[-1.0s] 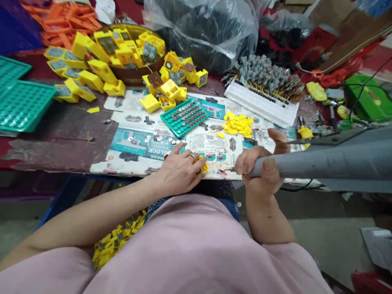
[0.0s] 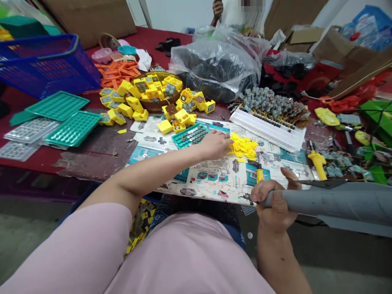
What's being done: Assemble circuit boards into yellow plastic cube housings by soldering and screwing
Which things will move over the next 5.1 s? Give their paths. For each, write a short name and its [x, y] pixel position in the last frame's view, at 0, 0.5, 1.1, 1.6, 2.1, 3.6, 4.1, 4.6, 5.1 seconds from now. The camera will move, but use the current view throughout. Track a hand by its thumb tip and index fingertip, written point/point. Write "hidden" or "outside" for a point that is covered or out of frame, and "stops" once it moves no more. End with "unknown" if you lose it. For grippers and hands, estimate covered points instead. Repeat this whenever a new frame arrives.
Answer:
gray electric screwdriver: [334, 202] [348, 204] [307, 197] [289, 201] [282, 197] [296, 202] [292, 200] [292, 198] [290, 196]
yellow housing with light-up board: [209, 106] [212, 105] [201, 163] [202, 179] [203, 183] [197, 179] [198, 180] [198, 178] [195, 175]
left hand: [229, 148]/[229, 145] [213, 107]/[210, 102] [190, 167]/[193, 167] [200, 179]/[202, 170] [204, 180]/[205, 176] [198, 175]/[204, 167] [202, 175]/[205, 169] [200, 173]/[205, 169] [200, 185]/[203, 162]
right hand: [274, 192]/[284, 171] [273, 191]/[282, 171] [258, 192]/[265, 172] [249, 195]/[256, 171] [248, 193]/[252, 176] [264, 192]/[261, 183] [262, 191]/[261, 185] [261, 190]/[262, 175] [259, 189]/[260, 177]

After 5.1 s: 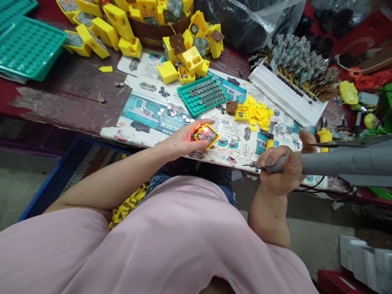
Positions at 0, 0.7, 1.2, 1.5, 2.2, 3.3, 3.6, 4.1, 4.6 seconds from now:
left hand: [213, 146]/[215, 123] [211, 144]/[213, 121] [213, 138]/[211, 127] [212, 142]/[210, 130] [211, 143]/[211, 131] [212, 142]/[213, 127] [212, 141]/[213, 127] [208, 132]/[205, 120] [205, 136]/[201, 119]
right hand: [294, 153]/[292, 142] [292, 151]/[292, 140] [292, 151]/[295, 139] [291, 152]/[301, 133] [291, 151]/[299, 133] [290, 149]/[285, 141] [291, 149]/[282, 144] [290, 149]/[297, 131] [288, 150]/[298, 132]

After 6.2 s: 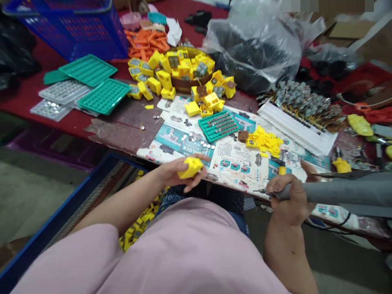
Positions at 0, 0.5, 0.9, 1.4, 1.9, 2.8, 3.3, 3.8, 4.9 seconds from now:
gray electric screwdriver: [337, 192] [355, 187] [366, 190] [373, 196] [352, 189] [337, 196] stops
yellow housing with circuit board: hidden hidden hidden [235, 90] [227, 117] [223, 161] [229, 169] [225, 169] [225, 162]
right hand: [295, 180]/[303, 163] [293, 175]/[296, 160] [295, 175]/[305, 160] [303, 177]/[315, 162] [295, 177]/[304, 161] [298, 186]/[307, 169] [303, 185]/[312, 169] stops

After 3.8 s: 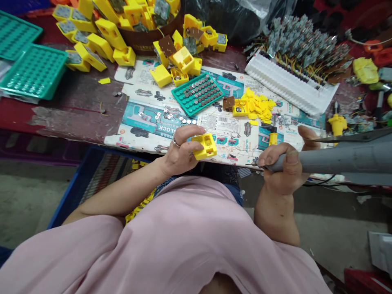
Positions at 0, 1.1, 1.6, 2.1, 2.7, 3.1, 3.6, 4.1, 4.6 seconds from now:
gray electric screwdriver: [334, 160] [334, 160] [332, 158] [338, 153] [350, 151] [354, 147] [363, 151] [361, 155] [373, 158]
yellow housing with circuit board: [204, 146] [206, 138] [202, 139] [155, 123] [105, 107] stops
yellow housing with loose circuit board: hidden hidden hidden hidden [181, 53] [193, 55] [203, 97] [216, 134] [221, 134]
left hand: [206, 152]/[201, 152] [208, 143]/[208, 130] [204, 148]/[205, 129] unknown
right hand: [289, 152]/[299, 132] [288, 152]/[302, 131] [286, 149]/[298, 128] [290, 146]/[301, 125] [286, 147]/[300, 124] [288, 145]/[301, 123] [286, 147]/[298, 126] [286, 147]/[292, 125] [291, 152]/[301, 130]

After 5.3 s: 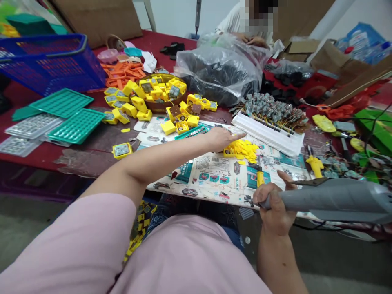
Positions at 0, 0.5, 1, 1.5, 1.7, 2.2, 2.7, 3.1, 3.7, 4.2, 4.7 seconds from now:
gray electric screwdriver: [331, 199] [327, 198] [321, 193] [311, 201] [311, 204] [310, 203] [308, 203] [322, 203] [339, 202] [331, 197] [318, 209]
yellow housing with loose circuit board: hidden [206, 105] [206, 139] [205, 163] [203, 156] [208, 164] [209, 165] [228, 133] [224, 130] stops
yellow housing with circuit board: [213, 105] [213, 105] [213, 105] [213, 105] [213, 105] [213, 105] [213, 105] [213, 105] [216, 105] [219, 126] [212, 157]
left hand: [224, 140]/[242, 134] [207, 108]/[207, 90] [205, 146]/[208, 111] [209, 176]/[204, 139] [201, 158]/[210, 153] [201, 162]/[215, 164] [208, 168]/[213, 166] [226, 139]/[228, 125] [217, 110]/[215, 101] [218, 111]/[227, 120] [215, 149]/[220, 146]
right hand: [270, 190]/[279, 174] [268, 187]/[279, 171] [265, 186]/[274, 170] [263, 194]/[272, 176] [262, 195]/[270, 177] [261, 196]/[265, 181] [262, 196]/[269, 177] [264, 195]/[272, 177] [274, 191]/[283, 174] [269, 190]/[278, 171] [265, 201]/[273, 180]

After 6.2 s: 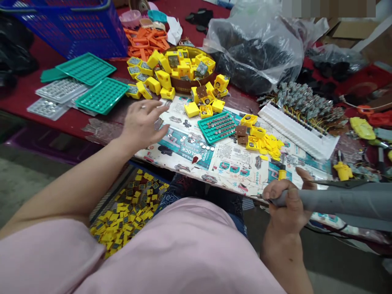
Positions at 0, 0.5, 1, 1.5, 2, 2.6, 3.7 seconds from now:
gray electric screwdriver: [337, 202] [340, 200] [322, 199] [326, 196] [316, 193] [336, 197] [351, 207]
yellow housing with circuit board: [192, 109] [187, 99] [183, 114] [165, 123] [170, 121] hidden [158, 122]
yellow cube housing: [206, 111] [206, 111] [206, 111] [206, 111] [206, 111] [206, 111] [215, 145]
left hand: [170, 124]/[167, 110] [185, 95]/[189, 96] [181, 112]/[188, 116] [167, 120]/[170, 116] [167, 128]/[173, 119] [198, 104]/[203, 106] [225, 146]/[226, 145]

